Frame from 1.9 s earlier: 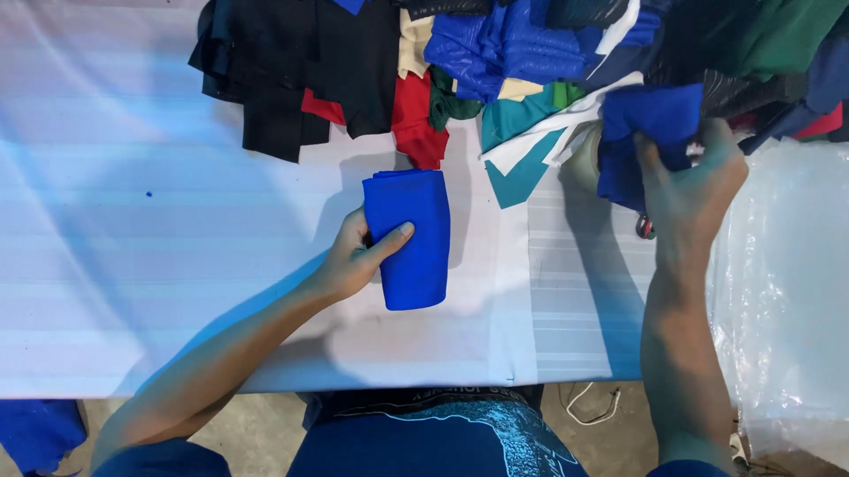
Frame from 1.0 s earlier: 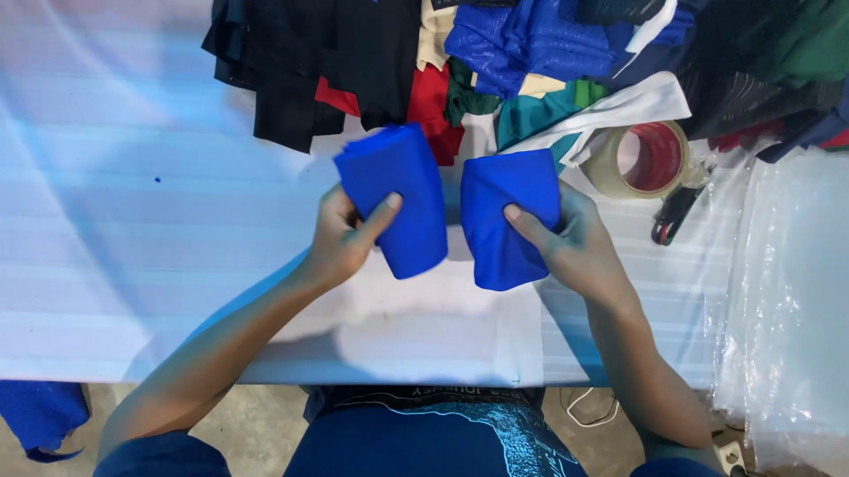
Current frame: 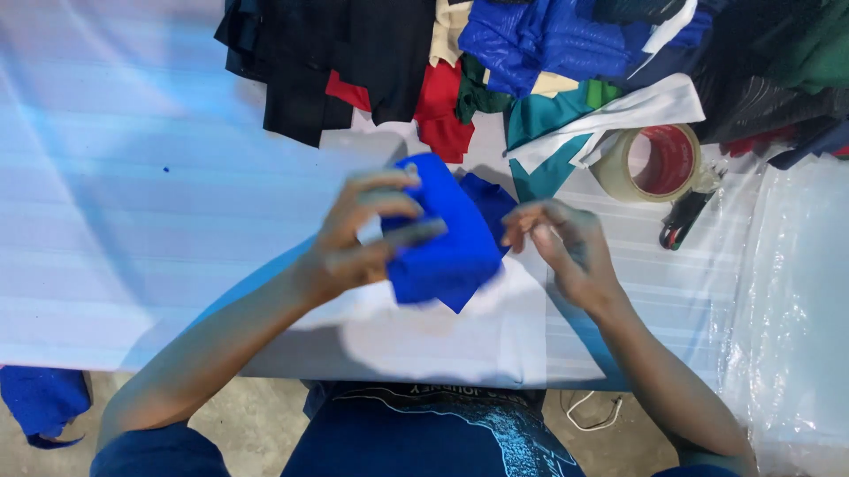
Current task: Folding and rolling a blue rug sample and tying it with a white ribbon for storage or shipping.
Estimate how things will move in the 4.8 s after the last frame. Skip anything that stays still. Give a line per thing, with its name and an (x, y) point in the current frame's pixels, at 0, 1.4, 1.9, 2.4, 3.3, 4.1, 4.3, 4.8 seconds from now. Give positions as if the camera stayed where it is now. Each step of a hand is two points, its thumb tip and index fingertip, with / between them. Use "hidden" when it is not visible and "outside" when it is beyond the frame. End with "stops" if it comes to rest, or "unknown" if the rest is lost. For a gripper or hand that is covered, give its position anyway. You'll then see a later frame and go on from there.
folded bright blue cloth: (438, 232) (482, 243) (482, 238) (458, 253) stops
white fabric strip: (609, 115) (609, 115) (609, 115) (609, 115) (609, 123) (432, 199) (442, 188) (451, 202)
left hand: (399, 237)/(419, 209) (454, 264)/(441, 243) (446, 262)/(424, 254) (452, 281)/(411, 264) (453, 307)/(480, 234) (379, 220)/(391, 218) (385, 219)/(382, 215) (396, 226)/(397, 210)
right hand: (530, 232)/(505, 222) (496, 219)/(520, 189) (506, 224)/(527, 198) (468, 223)/(479, 171) (559, 160)/(570, 133) (483, 207)/(487, 191) (505, 195)/(513, 191) (530, 184)/(523, 178)

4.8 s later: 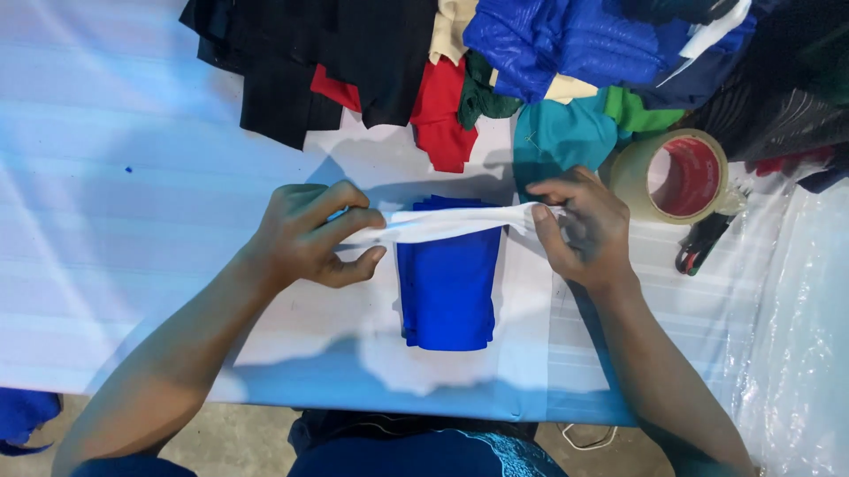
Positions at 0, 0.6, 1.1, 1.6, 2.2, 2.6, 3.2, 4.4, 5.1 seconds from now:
white fabric strip: (448, 224) (458, 244) (454, 271) (449, 279) (449, 276) (450, 274) (450, 271) (448, 267) (454, 277)
left hand: (385, 242)/(386, 222) (359, 243)/(375, 212) (364, 288)/(385, 250) (361, 268)/(364, 234) (369, 266)/(363, 255) (370, 269)/(365, 252) (388, 268)/(382, 247) (374, 262)/(338, 227) (457, 257)/(411, 279)
right hand: (539, 198)/(531, 191) (543, 229)/(536, 207) (551, 247)/(553, 240) (539, 253)/(550, 239) (532, 254)/(528, 245) (570, 245)/(581, 247) (527, 263)/(536, 254) (552, 228)/(598, 214) (460, 270)/(481, 276)

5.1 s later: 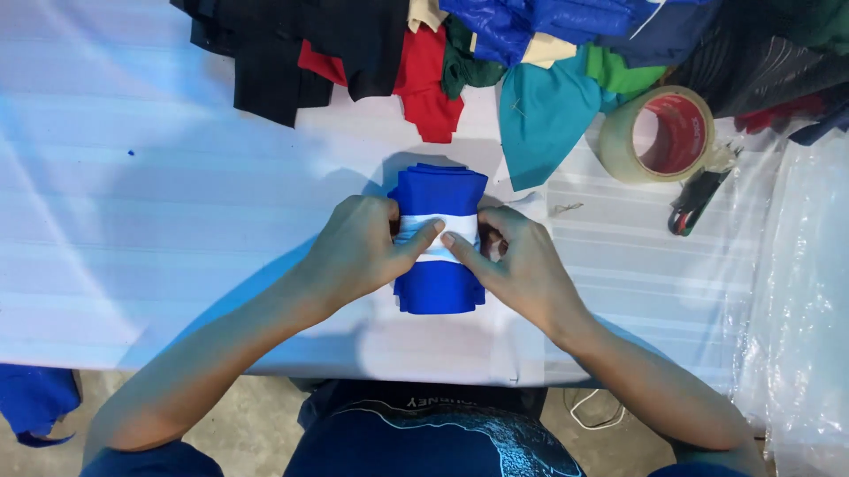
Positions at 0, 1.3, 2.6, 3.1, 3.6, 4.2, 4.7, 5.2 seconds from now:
folded bright blue cloth: (439, 238) (437, 257) (440, 260) (440, 257) (443, 248) (446, 247) (444, 244) (450, 236)
folded darker blue cloth: hidden (436, 248) (440, 251) (440, 248) (443, 240) (446, 240) (444, 237) (451, 229)
white fabric strip: (439, 237) (440, 244) (445, 251) (435, 258) (431, 255) (444, 253) (442, 254) (449, 237)
left hand: (444, 223)/(403, 249) (414, 273)/(420, 270) (427, 254)/(448, 249) (417, 251)/(424, 245) (429, 267)/(429, 261) (432, 277)/(436, 265) (433, 255)/(434, 261) (435, 285)/(425, 286)
right hand: (447, 235)/(470, 244) (467, 241)/(463, 221) (460, 224)/(457, 228) (448, 275)/(447, 284) (432, 250)/(441, 243) (439, 239)/(439, 223) (450, 248)/(437, 247) (473, 182)/(463, 181)

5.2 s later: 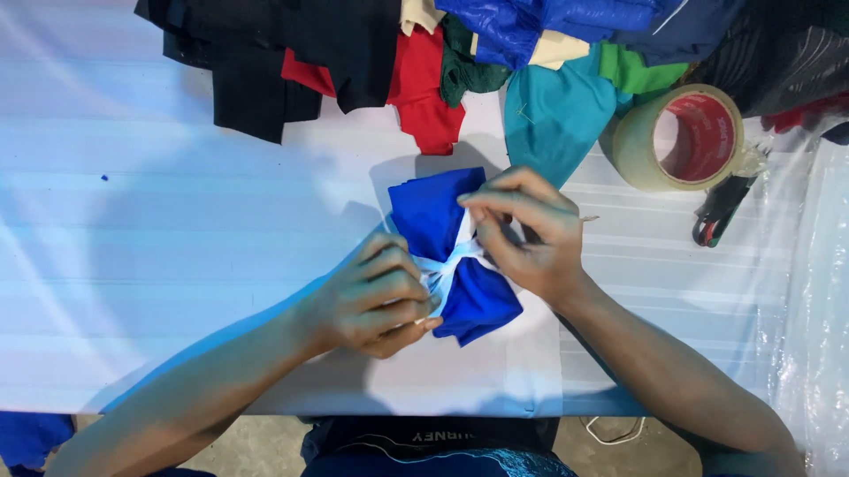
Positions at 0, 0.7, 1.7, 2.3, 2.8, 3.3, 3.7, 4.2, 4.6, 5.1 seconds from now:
folded bright blue cloth: (452, 260) (434, 227) (436, 230) (439, 225) (435, 238) (416, 264) (415, 265) (419, 263) (423, 264) (435, 245)
folded darker blue cloth: (452, 252) (436, 220) (438, 223) (441, 218) (437, 230) (418, 257) (418, 257) (420, 257) (424, 257) (435, 239)
white fabric strip: (451, 261) (426, 229) (427, 235) (433, 226) (438, 237) (423, 258) (422, 251) (422, 255) (426, 254) (432, 242)
left hand: (437, 317)/(426, 316) (430, 318)/(421, 275) (396, 277)/(387, 275) (427, 310)/(423, 257) (415, 346)/(444, 246) (420, 286)/(407, 252) (416, 256)/(401, 242) (411, 258)/(406, 250) (414, 263)/(417, 247) (412, 266)/(418, 240)
right hand: (476, 198)/(464, 198) (494, 196)/(488, 200) (443, 301)/(436, 281) (439, 282)/(437, 257) (440, 315)/(447, 291) (429, 323)/(430, 309) (435, 333)/(440, 314) (470, 241)/(463, 238) (459, 240)/(460, 238) (479, 212)/(475, 209)

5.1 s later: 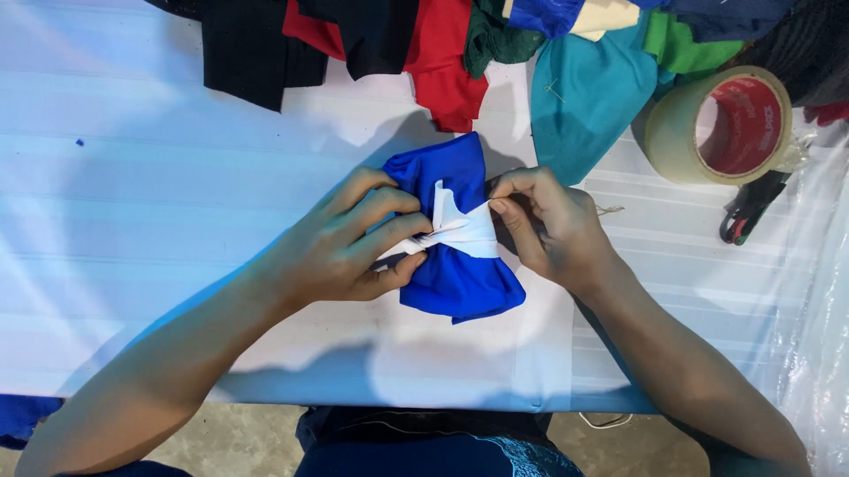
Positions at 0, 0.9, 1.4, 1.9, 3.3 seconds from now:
folded bright blue cloth: (451, 233) (439, 213) (443, 214) (438, 244) (436, 249)
folded darker blue cloth: (451, 227) (442, 206) (444, 208) (439, 236) (438, 242)
white fabric strip: (448, 231) (428, 214) (436, 216) (434, 247) (443, 247)
left hand: (426, 256)/(434, 229) (441, 289)/(456, 276) (432, 258)/(424, 199) (444, 320)/(405, 262) (438, 266)/(446, 247)
right hand: (500, 199)/(496, 195) (491, 200)/(494, 190) (470, 218)/(470, 174) (498, 237)/(498, 219) (460, 288)/(450, 273)

